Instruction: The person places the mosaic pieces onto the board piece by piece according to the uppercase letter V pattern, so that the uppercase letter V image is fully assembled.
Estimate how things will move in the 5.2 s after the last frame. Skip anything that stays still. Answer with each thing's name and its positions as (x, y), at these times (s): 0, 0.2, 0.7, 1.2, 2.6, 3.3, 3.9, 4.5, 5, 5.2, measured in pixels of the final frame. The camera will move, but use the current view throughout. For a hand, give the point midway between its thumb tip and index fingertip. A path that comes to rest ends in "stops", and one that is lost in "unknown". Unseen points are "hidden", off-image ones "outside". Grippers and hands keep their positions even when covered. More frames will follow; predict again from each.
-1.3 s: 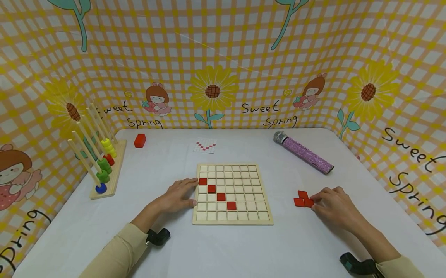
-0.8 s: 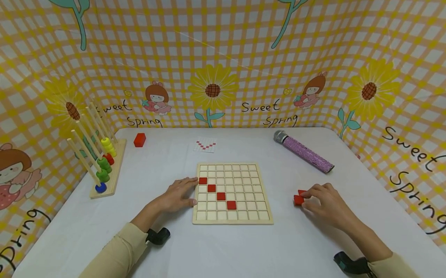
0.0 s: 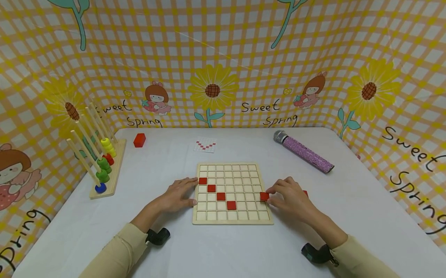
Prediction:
red square mosaic tile: (264, 197) (256, 196) (244, 195) (241, 196) stops
right hand: (279, 196) (270, 195) (258, 194) (254, 195) (269, 194) (296, 198) (307, 200) (313, 201) (311, 201) (308, 200)

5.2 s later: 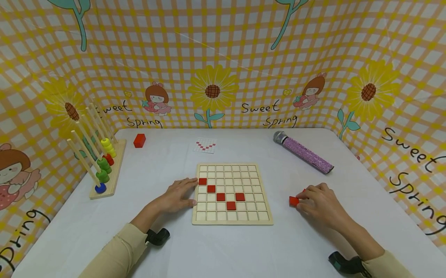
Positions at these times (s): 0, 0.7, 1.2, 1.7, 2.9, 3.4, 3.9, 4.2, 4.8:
red square mosaic tile: (293, 202) (273, 195) (257, 190) (249, 189) stops
right hand: (308, 201) (287, 195) (272, 189) (263, 187) (261, 188) (273, 187) (294, 189) (303, 191) (315, 193)

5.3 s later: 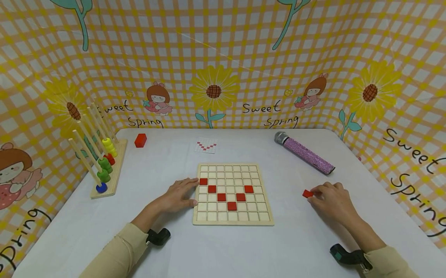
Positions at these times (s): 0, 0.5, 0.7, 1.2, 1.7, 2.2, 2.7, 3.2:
red square mosaic tile: (307, 194) (307, 194) (305, 193) (292, 191) (276, 186) (262, 183) (257, 182) (256, 182)
right hand: (320, 195) (320, 194) (318, 194) (306, 191) (290, 187) (276, 182) (270, 181) (269, 180)

